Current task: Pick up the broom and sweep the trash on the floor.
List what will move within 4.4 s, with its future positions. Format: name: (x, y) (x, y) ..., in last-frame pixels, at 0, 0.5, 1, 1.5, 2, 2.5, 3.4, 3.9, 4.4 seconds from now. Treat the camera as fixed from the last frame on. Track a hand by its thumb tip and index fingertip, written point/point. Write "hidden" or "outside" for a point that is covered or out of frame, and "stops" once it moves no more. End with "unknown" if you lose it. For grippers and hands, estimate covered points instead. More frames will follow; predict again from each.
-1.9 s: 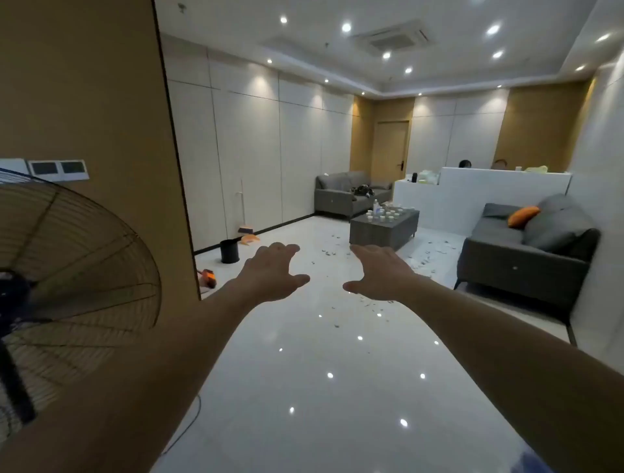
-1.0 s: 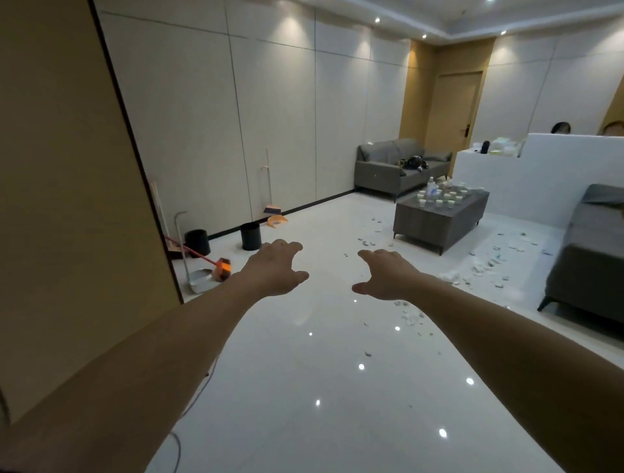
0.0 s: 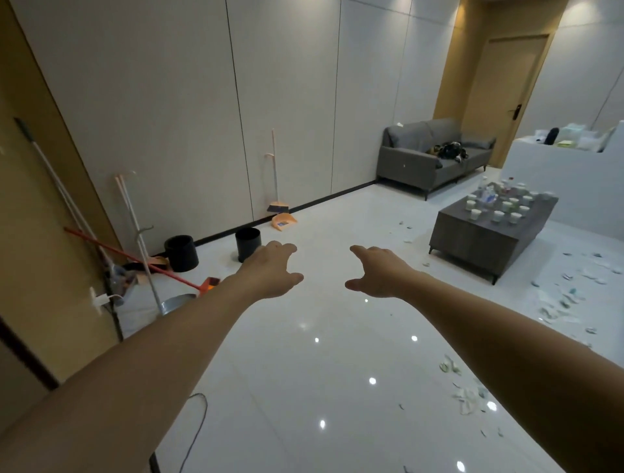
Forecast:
peach broom with gray pole: (276, 176) (276, 176) (276, 176) (276, 176) (276, 176) (276, 176) (274, 181) (278, 186) (283, 190)
left hand: (302, 273)/(293, 245) (316, 204)/(308, 192) (299, 176)/(294, 168) (282, 159)/(278, 154) (276, 154)/(272, 153) (265, 149)/(262, 148) (273, 153)/(273, 153) unknown
right hand: (344, 281)/(354, 245) (341, 203)/(345, 188) (318, 179)/(321, 169) (300, 161)/(304, 156) (292, 157)/(295, 156) (280, 150)/(284, 153) (278, 159)/(277, 158) unknown

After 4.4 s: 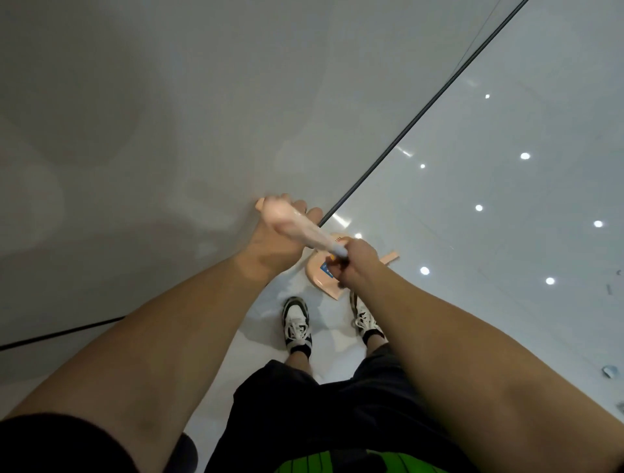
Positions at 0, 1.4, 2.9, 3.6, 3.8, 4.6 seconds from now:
peach broom with gray pole: (341, 253) (553, 345) outside outside outside outside
crumpled paper scraps: hidden (608, 364) (608, 364) (608, 364) outside outside
left hand: (318, 235)/(307, 231) outside outside outside outside outside
right hand: (346, 256)/(341, 248) (621, 354)/(610, 352) outside outside outside outside

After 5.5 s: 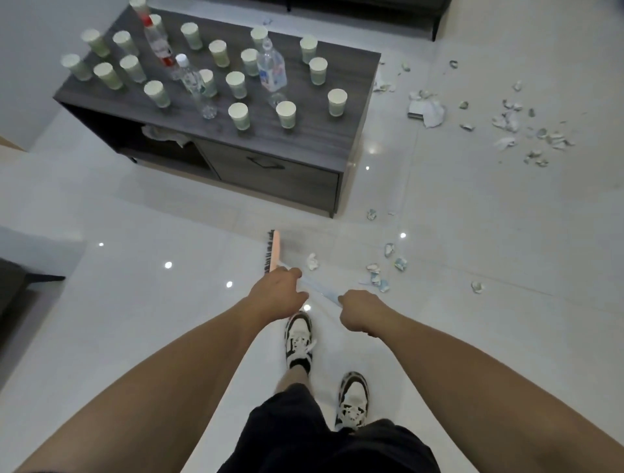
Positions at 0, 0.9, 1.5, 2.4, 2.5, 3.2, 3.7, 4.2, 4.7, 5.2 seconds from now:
peach broom with gray pole: (326, 294) (398, 261) (461, 278) (458, 214) (470, 209) (553, 221) (545, 224) (529, 105) (507, 101) (537, 66)
crumpled paper scraps: (380, 267) (391, 216) (453, 221) (427, 265) (427, 265) (427, 265) (427, 265) (552, 105) (547, 69) (561, 54)
left hand: (305, 290)/(298, 272) (364, 232)/(359, 223) (435, 251)/(422, 242) (448, 187)/(439, 183) (438, 179)/(430, 176) (525, 174)/(519, 173) (543, 155)/(541, 154) (527, 81)/(525, 86) (503, 64)/(500, 71) (513, 55)/(508, 60)
right hand: (353, 311)/(346, 307) (429, 296)/(420, 285) (483, 289)/(468, 287) (472, 223)/(461, 221) (482, 219)/(472, 222) (550, 232)/(546, 227) (528, 216)/(522, 218) (515, 104)/(523, 98) (495, 99)/(498, 93) (528, 69)/(533, 63)

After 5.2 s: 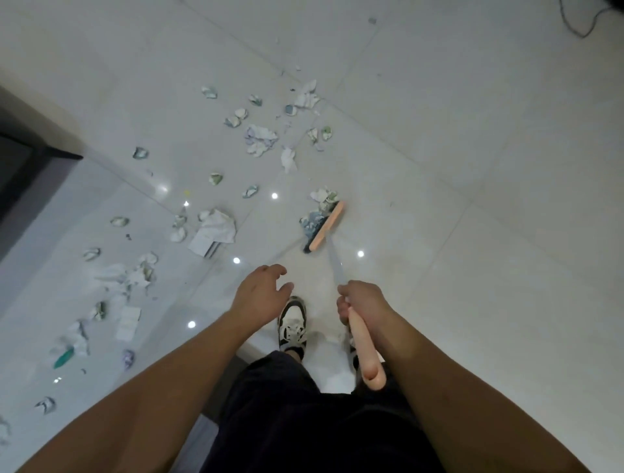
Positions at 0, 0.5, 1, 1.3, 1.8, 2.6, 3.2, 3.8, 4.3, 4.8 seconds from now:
peach broom with gray pole: (341, 283) (461, 220) (409, 209) (375, 237) (308, 239) (38, 383) (91, 214) outside outside outside
crumpled paper scraps: (318, 213) (367, 179) (355, 165) (282, 172) (282, 172) (282, 172) (15, 221) (162, 214) stops
small white box: (204, 244) (204, 244) (204, 244) (204, 244) (204, 244) (207, 239) (209, 235) (226, 227) stops
left hand: (291, 280)/(283, 268) (364, 226)/(347, 218) (355, 227)/(336, 222) (327, 250)/(310, 247) (204, 281)/(195, 278) (31, 405)/(25, 411) (33, 292)/(34, 298) outside outside outside
right hand: (340, 295)/(341, 296) (451, 236)/(445, 238) (422, 229)/(417, 227) (392, 251)/(387, 253) (323, 247)/(323, 248) (52, 376)/(48, 372) (109, 216)/(107, 215) outside outside outside

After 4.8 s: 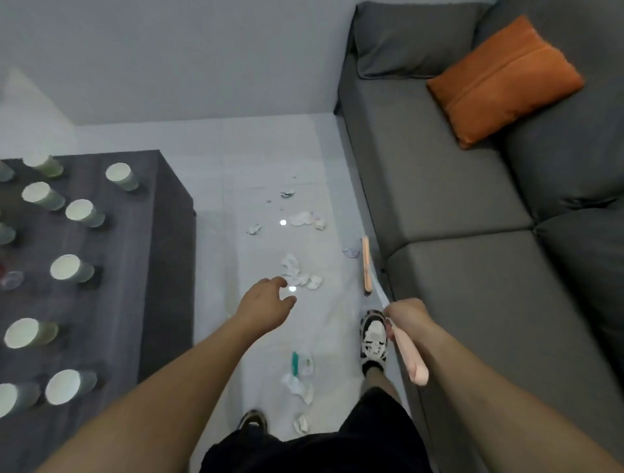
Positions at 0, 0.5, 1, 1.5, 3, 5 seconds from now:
peach broom with gray pole: (386, 306) (395, 224) (368, 143) (310, 145) (366, 323) outside
crumpled paper scraps: (298, 271) (348, 199) (316, 140) (284, 124) outside outside
green wrapper: (295, 364) (295, 364) (295, 364) hidden (307, 370) outside
left hand: (293, 293)/(283, 281) (352, 212)/(336, 211) (330, 160)/(317, 165) (275, 140)/(265, 148) (338, 353)/(330, 366) outside
right hand: (389, 318)/(385, 320) (403, 235)/(403, 230) (376, 150)/(374, 154) (323, 153)/(323, 152) (380, 321)/(383, 326) (430, 472)/outside

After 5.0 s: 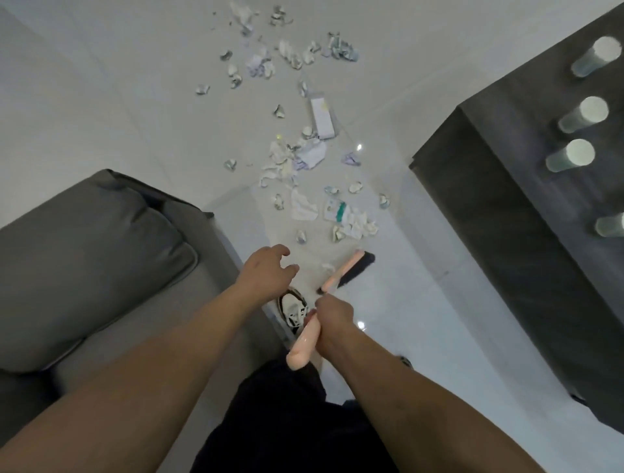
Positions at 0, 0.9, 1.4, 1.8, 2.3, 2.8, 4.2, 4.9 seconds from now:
peach broom with gray pole: (325, 304) (350, 202) (363, 143) (331, 99) (243, 143) (259, 98) (316, 34) (219, 66)
crumpled paper scraps: (297, 171) (297, 171) (303, 152) (288, 125) (268, 107) (266, 101) (268, 48) outside
small white box: (323, 117) (323, 117) (323, 117) outside (289, 57) stops
green wrapper: (340, 212) (340, 212) (328, 114) (291, 71) (276, 85) (276, 85) (281, 50) outside
left hand: (296, 262)/(286, 250) (291, 192)/(284, 188) (326, 135)/(316, 133) (285, 119)/(275, 120) (215, 99)/(211, 102) (196, 107)/(187, 120) (244, 90)/(235, 102) (172, 77)/(167, 84)
right hand: (318, 310)/(313, 306) (346, 206)/(345, 202) (357, 149)/(352, 149) (327, 113)/(325, 108) (251, 157)/(241, 149) (262, 107)/(261, 104) (323, 37)/(325, 34) (224, 66)/(229, 67)

